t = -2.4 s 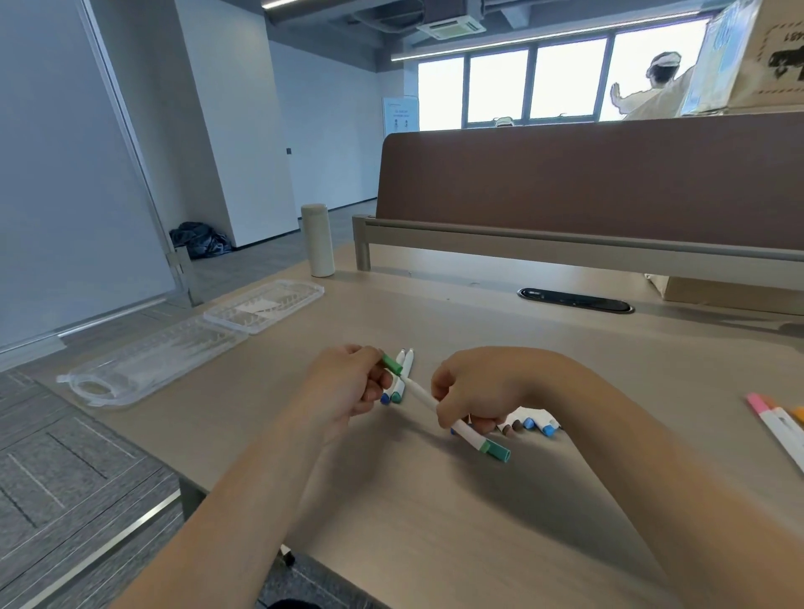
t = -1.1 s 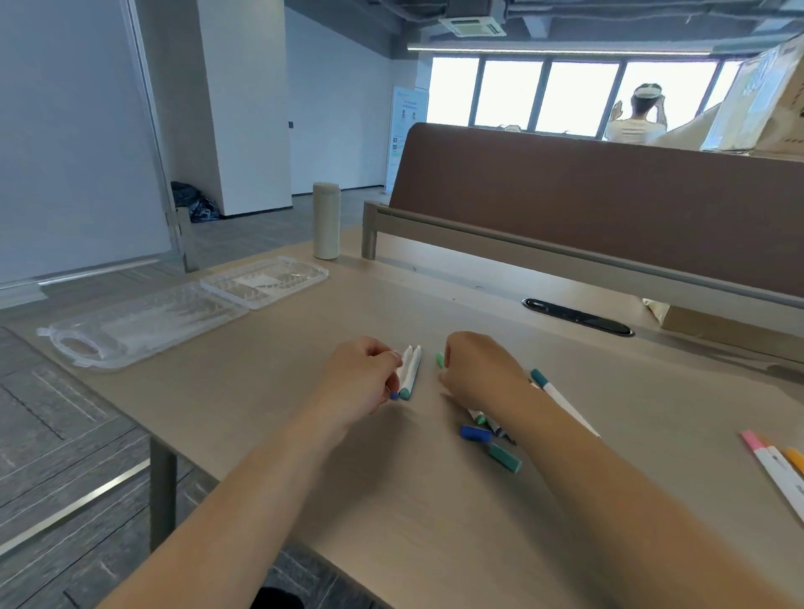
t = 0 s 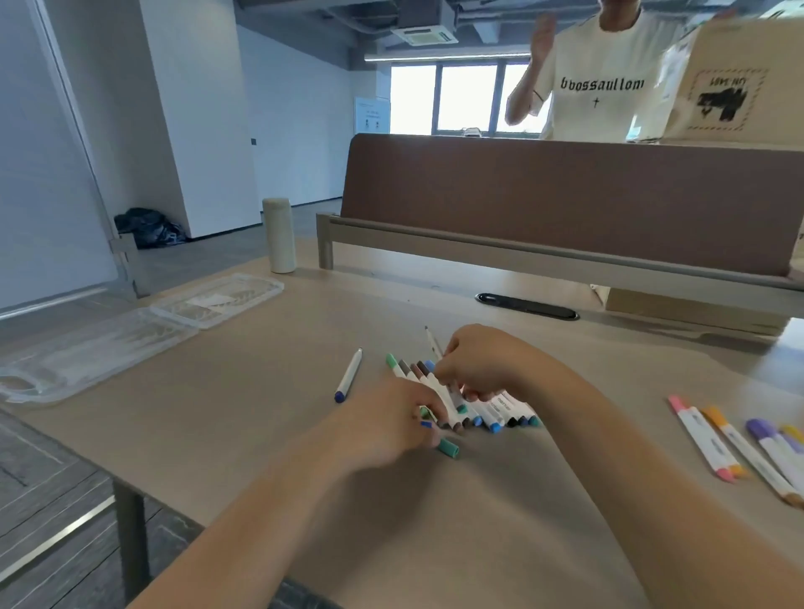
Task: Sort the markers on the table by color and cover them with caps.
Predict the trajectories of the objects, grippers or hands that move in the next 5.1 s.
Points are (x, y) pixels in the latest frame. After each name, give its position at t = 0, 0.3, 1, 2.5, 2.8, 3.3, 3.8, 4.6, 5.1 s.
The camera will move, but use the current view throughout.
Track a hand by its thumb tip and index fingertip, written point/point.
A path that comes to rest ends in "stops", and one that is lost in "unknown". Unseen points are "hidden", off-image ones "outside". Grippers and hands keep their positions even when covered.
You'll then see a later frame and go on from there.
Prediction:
teal marker: (442, 364) (443, 368) (413, 393) (430, 380) (418, 389) (383, 382) (381, 379) stops
teal marker cap: (448, 448) (445, 437) (367, 362) (408, 350) (397, 361) (373, 369) stops
blue marker: (348, 375) (348, 375) (348, 375) (348, 375) (348, 375) (348, 375) (327, 371) (346, 399) (368, 396)
blue marker cap: (427, 426) (427, 426) (427, 426) (428, 429) (396, 397) (313, 377) (286, 375) (303, 364) (317, 354)
left hand: (443, 427)/(450, 418) (439, 434)/(435, 434) (356, 364)/(363, 361) (427, 430)/(419, 422) (390, 395)/(385, 402) (301, 372)/(317, 369) (272, 375)/(286, 372) (283, 362)/(294, 358) (307, 364)/(307, 352)
right hand: (441, 376)/(450, 388) (444, 374)/(453, 389) (413, 400)/(408, 392) (424, 379)/(441, 390) (412, 384)/(421, 392) (394, 377)/(391, 377) (334, 384)/(341, 384) (357, 410)/(356, 410) (376, 406)/(375, 404)

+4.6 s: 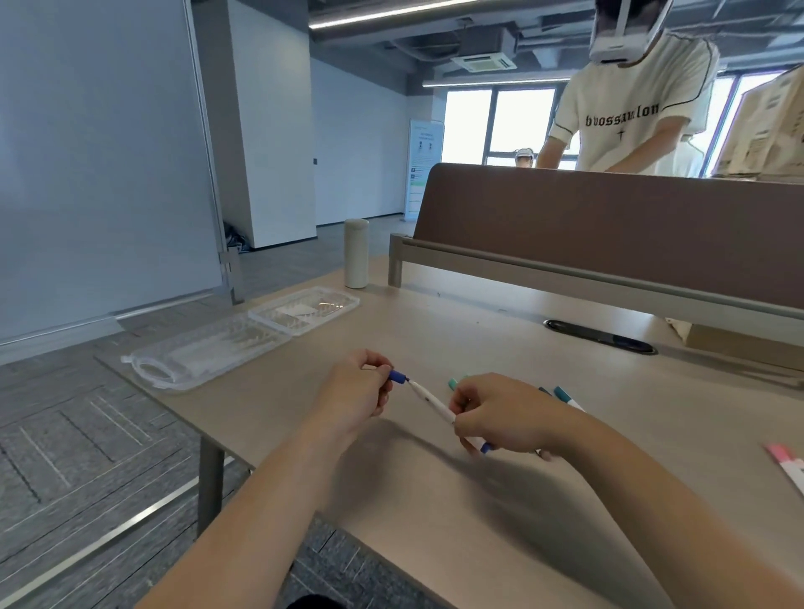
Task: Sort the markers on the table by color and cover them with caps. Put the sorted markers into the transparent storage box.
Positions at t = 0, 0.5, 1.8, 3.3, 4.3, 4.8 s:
blue marker: (446, 413) (467, 412) (459, 395) hidden hidden (490, 421)
blue marker cap: (397, 377) (411, 368) (444, 375) hidden hidden (477, 397)
transparent storage box: (245, 333) (245, 333) (245, 333) (255, 332) (547, 427) outside
left hand: (379, 373)/(391, 370) (401, 377)/(402, 366) (417, 363)/(414, 354) (264, 352)/(262, 353) (499, 454)/(471, 447) outside
right hand: (454, 424)/(451, 424) (473, 423)/(469, 420) (461, 391)/(480, 412) (319, 329)/(311, 328) (615, 453)/(618, 459) outside

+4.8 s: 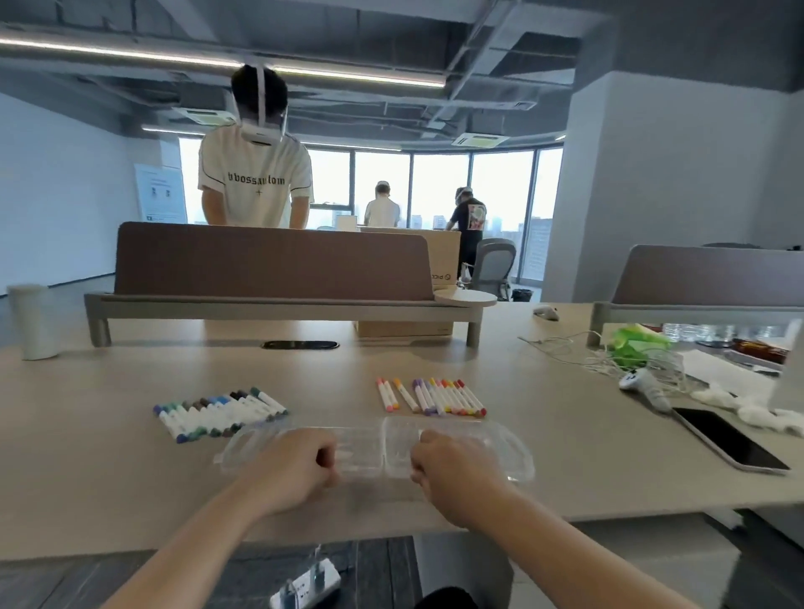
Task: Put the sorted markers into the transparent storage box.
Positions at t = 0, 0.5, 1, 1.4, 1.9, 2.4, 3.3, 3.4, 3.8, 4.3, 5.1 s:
transparent storage box: (381, 450) (427, 454) (418, 455) stops
red marker: (472, 397) (472, 397) (472, 397) (472, 397) (484, 407) (530, 420) (541, 468) (542, 469) (538, 462) (533, 467) (533, 467)
left hand: (335, 463)/(326, 465) (401, 473)/(385, 479) (455, 396)/(448, 409) (454, 373)/(452, 384) (459, 375)/(453, 387) (503, 409)/(502, 399) (561, 469)/(542, 447) (560, 468)/(542, 446) (521, 423)/(510, 407) (446, 373)/(455, 373) (433, 374)/(446, 379)
right hand: (416, 464)/(415, 465) (461, 470)/(470, 487) (492, 400)/(490, 411) (487, 391)/(488, 386) (477, 393)/(480, 390) (528, 410)/(534, 419) (535, 446)/(547, 452) (536, 449)/(547, 452) (531, 441)/(538, 445) (483, 400)/(486, 396) (457, 392)/(460, 392)

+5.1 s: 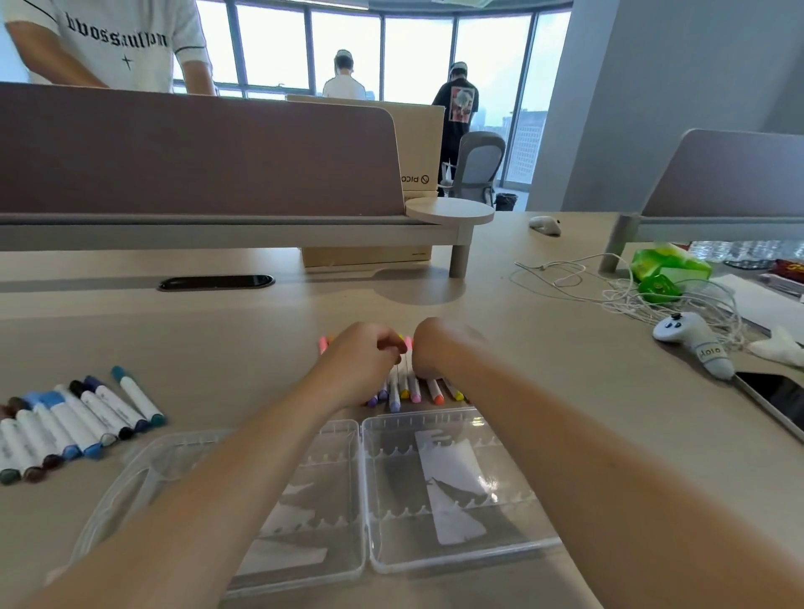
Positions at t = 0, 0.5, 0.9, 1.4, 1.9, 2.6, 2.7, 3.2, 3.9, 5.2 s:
orange-red marker: (425, 374) (510, 428) (546, 489) (542, 479) (540, 470) (537, 482) (530, 473) (532, 482) stops
brownish-red marker: (456, 370) (456, 370) (456, 370) (456, 370) (456, 370) (456, 370) (456, 370) (460, 374) (532, 464) (527, 496)
left hand: (394, 342)/(414, 351) (475, 405)/(478, 385) (510, 440)/(515, 437) (558, 488)/(519, 447) (576, 513)/(520, 453) (564, 489)/(531, 448) (529, 443)/(507, 407) (444, 355)/(452, 353) (480, 431)/(486, 407) (405, 384)/(410, 399)
right hand: (432, 363)/(436, 359) (518, 420)/(534, 429) (541, 457)/(570, 477) (535, 460)/(569, 467) (543, 466)/(569, 471) (534, 454)/(558, 469) (525, 434)/(549, 448) (465, 373)/(473, 371) (524, 452)/(547, 468) (440, 409)/(454, 410)

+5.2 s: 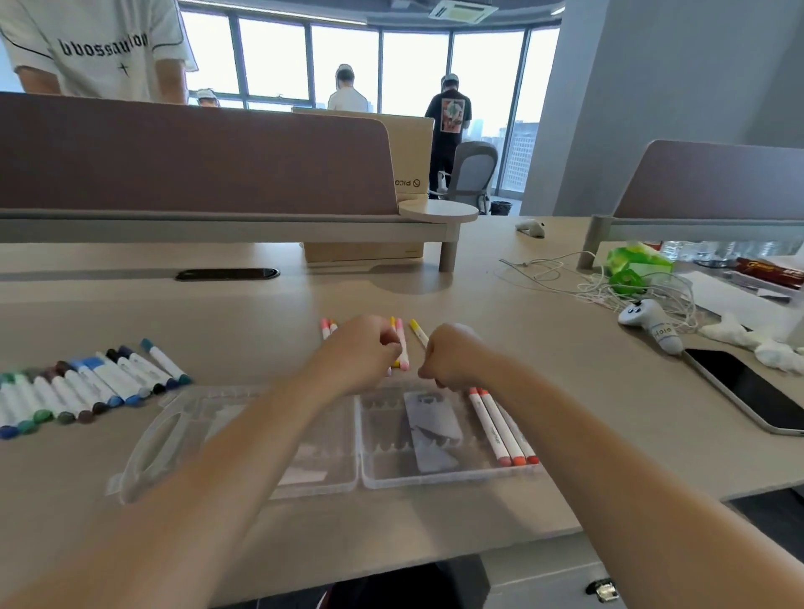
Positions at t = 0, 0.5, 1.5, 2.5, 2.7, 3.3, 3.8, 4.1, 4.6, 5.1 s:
coral pink marker: (325, 329) (325, 329) (319, 339) (477, 412) (473, 411) (476, 423) (474, 424) (474, 431) stops
light pink marker: (402, 343) (402, 343) (402, 343) (402, 343) (402, 343) (402, 343) (402, 343) (402, 343) (399, 346) (434, 378)
left hand: (391, 344)/(396, 358) (337, 314)/(350, 323) (297, 328)/(310, 337) (449, 392)/(453, 394) (451, 389)/(458, 409) (491, 436)/(469, 396) (467, 395)/(460, 379) (385, 324)/(395, 328) (369, 326)/(378, 339) (410, 367)/(417, 365)
right hand: (422, 372)/(434, 373) (368, 325)/(375, 332) (331, 348)/(337, 343) (476, 418)/(498, 425) (469, 391)/(502, 415) (471, 408)/(498, 415) (469, 396)/(489, 408) (411, 352)/(421, 357) (405, 351)/(409, 358) (450, 380)/(456, 393)

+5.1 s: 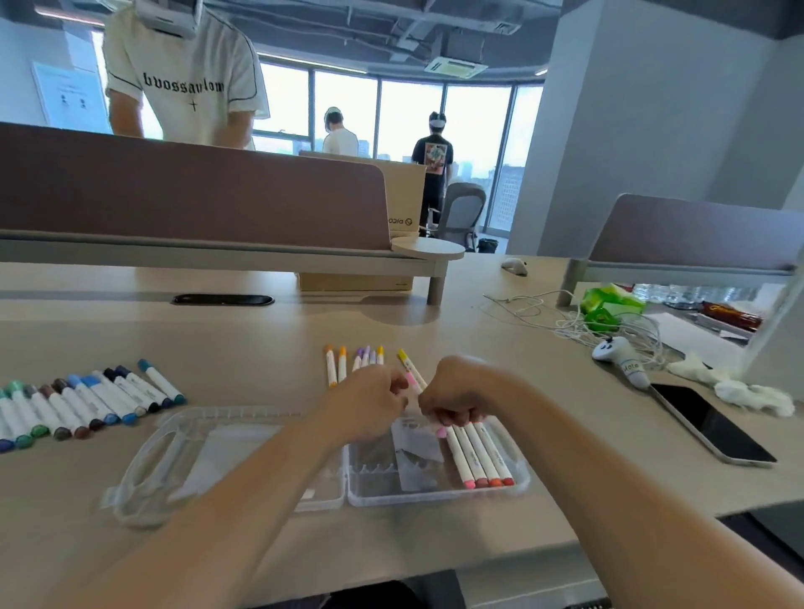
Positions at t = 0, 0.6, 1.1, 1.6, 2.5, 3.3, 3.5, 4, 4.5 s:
light pink marker: (425, 404) (446, 444) (447, 449) (452, 454) hidden (446, 458) stops
purple marker: (358, 359) (358, 359) (358, 359) (358, 359) (351, 380) (430, 430) (436, 447) (433, 454) (437, 454)
left hand: (402, 394)/(408, 392) (456, 450)/(448, 417) (463, 463)/(447, 418) (460, 454)/(447, 426) (324, 346)/(333, 350) (399, 414)/(422, 401) (416, 425)/(426, 413) (446, 463)/(428, 427) (357, 364)/(370, 370)
right hand: (439, 408)/(445, 420) (453, 427)/(467, 444) (445, 436)/(468, 441) (446, 434)/(468, 440) (356, 363)/(361, 372) (434, 427)/(449, 435) (441, 424)/(462, 440) (434, 437)/(460, 445) (398, 379)/(407, 384)

